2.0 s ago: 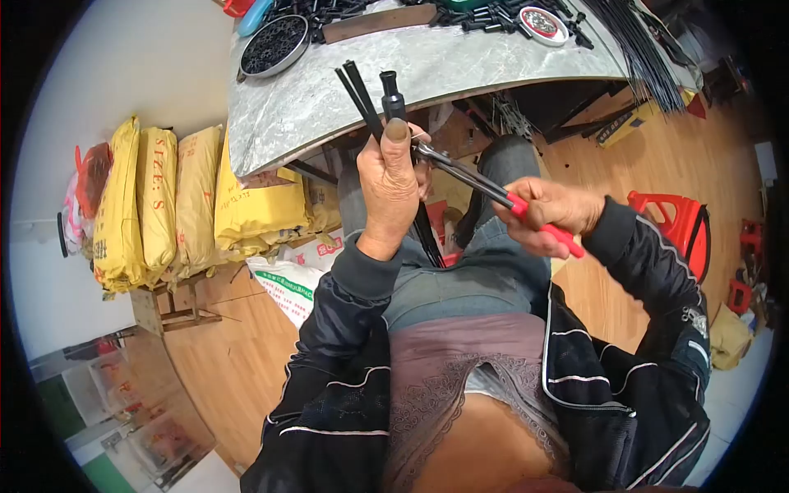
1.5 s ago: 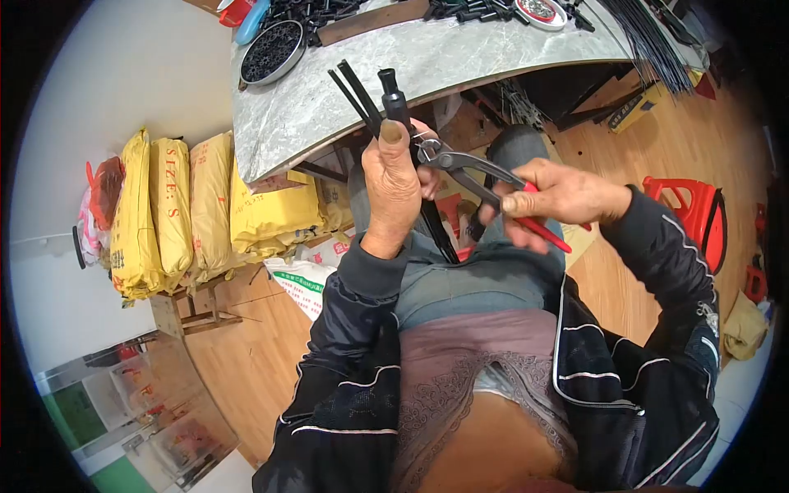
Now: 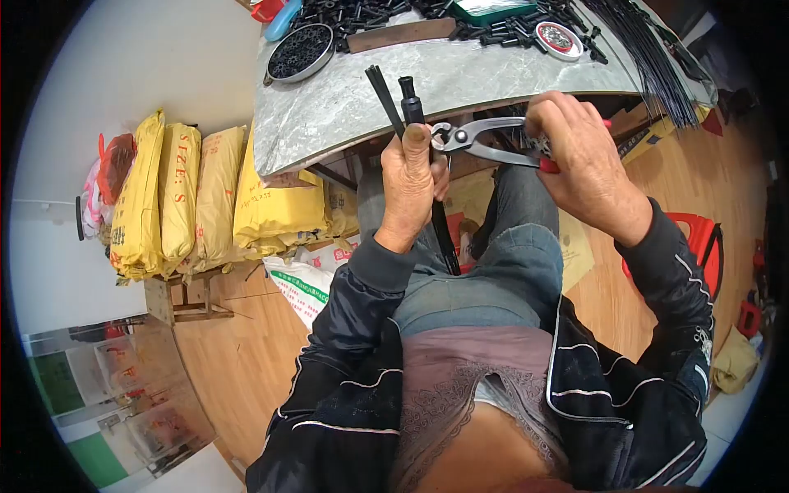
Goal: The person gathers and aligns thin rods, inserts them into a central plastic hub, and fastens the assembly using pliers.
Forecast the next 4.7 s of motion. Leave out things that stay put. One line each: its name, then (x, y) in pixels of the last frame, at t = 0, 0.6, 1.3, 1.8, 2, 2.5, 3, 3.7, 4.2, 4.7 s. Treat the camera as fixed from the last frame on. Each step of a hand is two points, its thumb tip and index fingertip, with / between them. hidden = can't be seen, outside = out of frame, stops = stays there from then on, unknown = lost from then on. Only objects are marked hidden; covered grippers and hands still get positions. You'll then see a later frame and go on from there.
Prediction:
red-handled pliers: (512, 141) (492, 178) (504, 186) (517, 175) (516, 207) (525, 208) (518, 197) (503, 196) (491, 198) (500, 174)
black rod bundle with plastic hub: (422, 173) (417, 173) (426, 176) (432, 174) (439, 174) (442, 177) (433, 173) (424, 171) (420, 168) (417, 164)
left hand: (409, 126)/(438, 147) (422, 120)/(425, 144) (416, 118)/(444, 139) (419, 124)/(450, 147) (427, 130)/(455, 147) (450, 143)/(462, 145) (424, 131)/(452, 143) (410, 122)/(452, 144) (405, 117)/(448, 144) (397, 110)/(438, 136)
right hand: (555, 156)/(542, 131) (508, 200)/(509, 175) (517, 216)/(511, 195) (535, 197)/(532, 178) (537, 244)/(532, 244) (552, 238)/(545, 238) (545, 210)/(536, 229) (513, 215)/(492, 220) (489, 217)/(499, 244) (497, 188)/(504, 199)

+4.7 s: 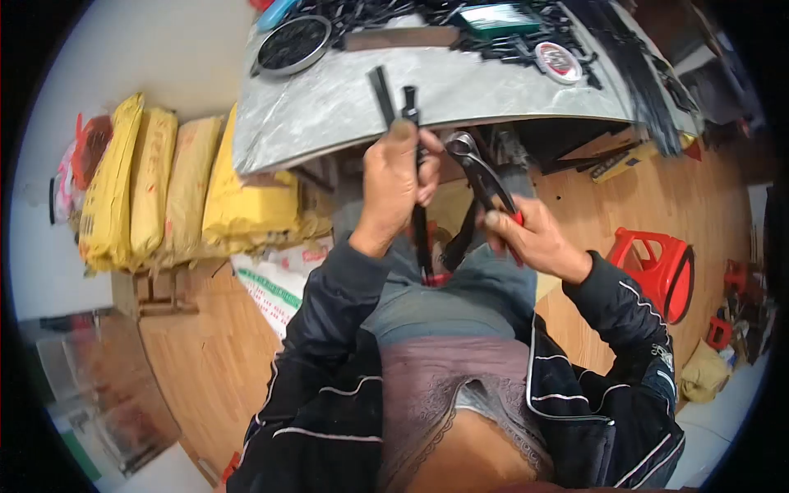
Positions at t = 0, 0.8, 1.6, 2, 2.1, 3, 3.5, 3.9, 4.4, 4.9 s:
red-handled pliers: (493, 195) (545, 43) (552, 81) (473, 122) (470, 123) (467, 131) (466, 133) (473, 131) (477, 219) (487, 218)
black rod bundle with plastic hub: (413, 179) (435, 161) (430, 165) (410, 176) (406, 180) (401, 187) (400, 188) (394, 183) stops
left hand: (400, 121)/(435, 150) (426, 107)/(453, 136) (422, 108)/(451, 126) (400, 126)/(430, 129) (397, 126)/(428, 131) (391, 129)/(425, 134) (393, 132)/(428, 138) (368, 124)/(424, 143) (364, 120)/(428, 152) (370, 123)/(433, 160)
right hand: (490, 209)/(495, 219) (549, 49)/(554, 47) (540, 64)/(534, 74) (444, 122)/(435, 148) (440, 124)/(428, 147) (427, 136)/(412, 139) (425, 137)/(416, 150) (442, 156)/(430, 158) (459, 235)/(442, 233) (469, 233)/(461, 245)

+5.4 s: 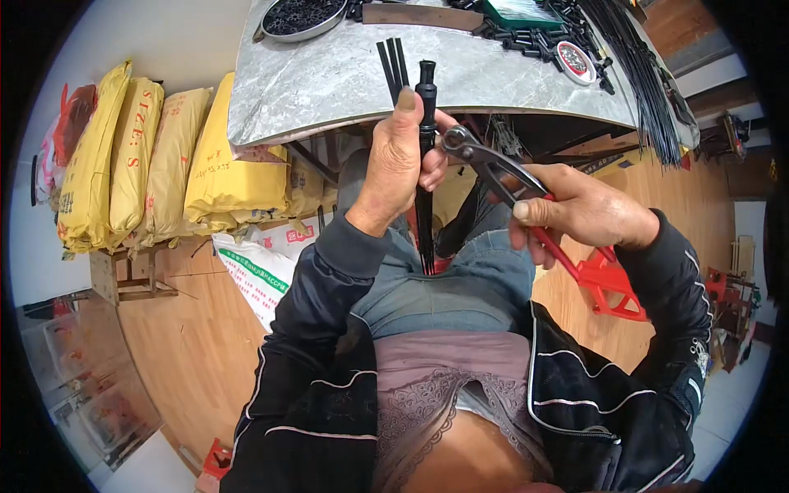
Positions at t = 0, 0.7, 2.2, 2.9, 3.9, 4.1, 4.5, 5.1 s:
red-handled pliers: (524, 194) (487, 108) (494, 74) stops
black rod bundle with plastic hub: (422, 163) (424, 160) (494, 196) (459, 225) (436, 204) (460, 186) (482, 173) (483, 158)
left hand: (402, 91)/(456, 133) (418, 74)/(437, 91) (551, 152)/(545, 134) (510, 195)/(493, 187) (502, 158)/(480, 157) (497, 143)/(486, 138) outside (319, 5)/outside
right hand: (512, 208)/(502, 205) (496, 130)/(513, 112) (470, 183)/(481, 177) (509, 186)/(504, 171) (497, 181)/(494, 160) (482, 170)/(480, 162) (495, 146)/(496, 148) (498, 136)/(497, 136)

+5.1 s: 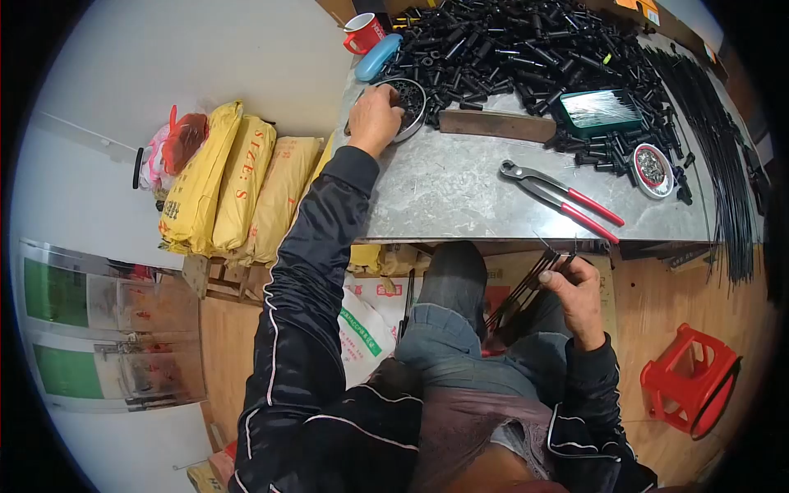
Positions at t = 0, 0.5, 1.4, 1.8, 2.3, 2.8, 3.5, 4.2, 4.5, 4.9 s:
black rod bundle with plastic hub: (524, 296) (517, 300) (515, 314) (508, 320) (507, 324) (511, 332) (507, 344) (493, 331) (487, 334) (484, 336)
black plastic ring hub: hidden hidden (529, 260) (520, 262) (519, 266) (513, 268) (513, 299) (499, 265) (490, 270) (483, 282)
left hand: (400, 107)/(392, 96) (411, 95)/(402, 93) (522, 254)/(538, 251) (511, 257)/(525, 251) (513, 263)/(520, 255) (513, 285)/(518, 257) (506, 306)/(523, 281) (508, 276)/(502, 258) (504, 278)/(494, 262) (497, 296)/(494, 276)
right hand: (543, 276)/(544, 273) (531, 281)/(534, 279) (517, 290)/(515, 287) (510, 292)/(509, 291) (505, 292)/(504, 292) (521, 290)/(518, 290) (509, 311)/(511, 317) (493, 284)/(503, 292) (488, 291)/(499, 297) (493, 294)/(494, 291)

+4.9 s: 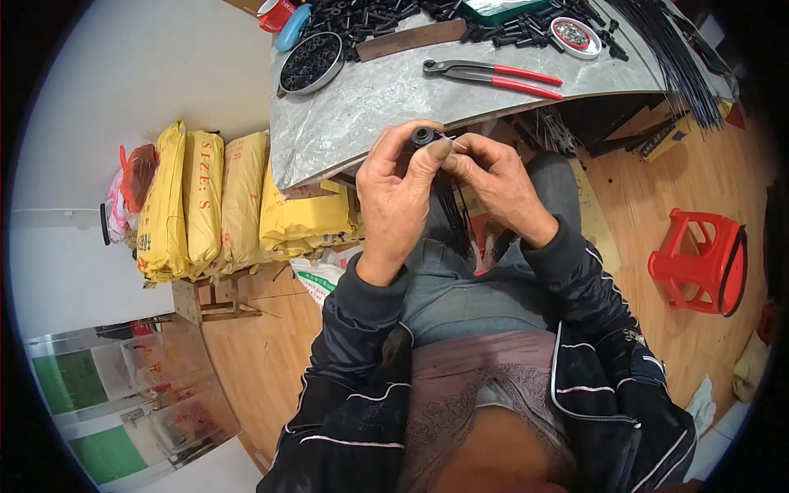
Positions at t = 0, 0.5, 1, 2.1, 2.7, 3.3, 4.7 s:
red-handled pliers: (493, 75) (493, 75) (493, 75) (483, 71) (486, 108) (483, 158) (483, 207)
black rod bundle with plastic hub: (451, 203) (447, 212) (423, 215) (407, 217) (405, 225) (401, 223) (389, 235)
black plastic ring hub: (423, 137) (414, 147) (390, 149) (377, 163) hidden hidden hidden
left hand: (441, 143)/(433, 132) (446, 161)/(443, 158) (357, 144)/(412, 159) (334, 155)/(405, 154) (346, 148)/(409, 159) (353, 142)/(405, 149) (343, 161)/(408, 167)
right hand: (445, 160)/(448, 162) (442, 177)/(455, 188) (428, 157)/(421, 132) (476, 79)/(490, 60) (496, 125)/(501, 109) (492, 180)/(494, 167) (490, 217)/(486, 209)

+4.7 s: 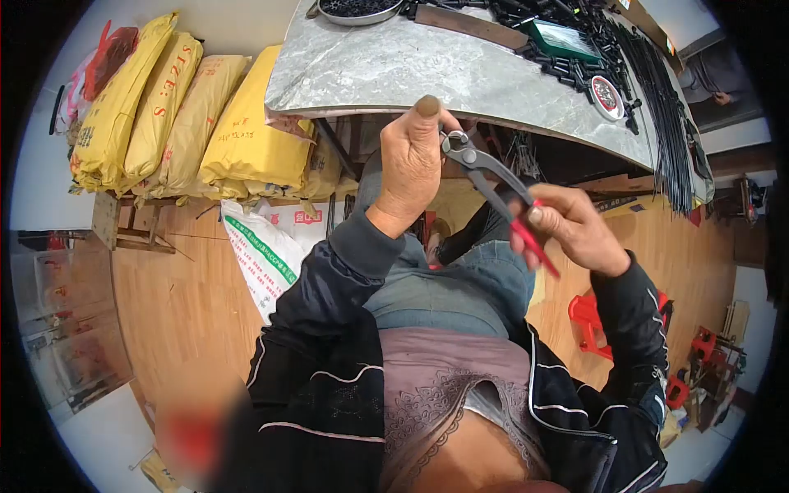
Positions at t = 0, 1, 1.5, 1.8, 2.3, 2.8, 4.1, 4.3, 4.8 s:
red-handled pliers: (512, 203) (507, 199) (507, 201) (501, 204) (585, 106) (599, 75) (563, 71) (492, 108) (525, 112)
black rod bundle with plastic hub: (422, 197) (430, 195) (427, 195) (429, 196) (471, 187) (477, 171) (467, 177) (455, 185) (453, 197)
black plastic ring hub: hidden hidden hidden hidden (449, 115) (470, 110) (472, 102) (467, 106) (455, 115)
left hand: (424, 98)/(458, 137) (432, 96)/(462, 139) (432, 93)/(464, 141) (433, 96)/(465, 143) (428, 69)/(467, 118) (444, 66)/(481, 113) (456, 65)/(493, 96) (448, 77)/(484, 99) (428, 79)/(480, 100)
right hand: (527, 215)/(519, 206) (505, 218)/(501, 210) (508, 218)/(491, 224) (491, 217)/(494, 249) (588, 116)/(595, 117) (600, 86)/(608, 87) (552, 86)/(547, 97) (486, 112)/(484, 106) (501, 105)/(493, 130)

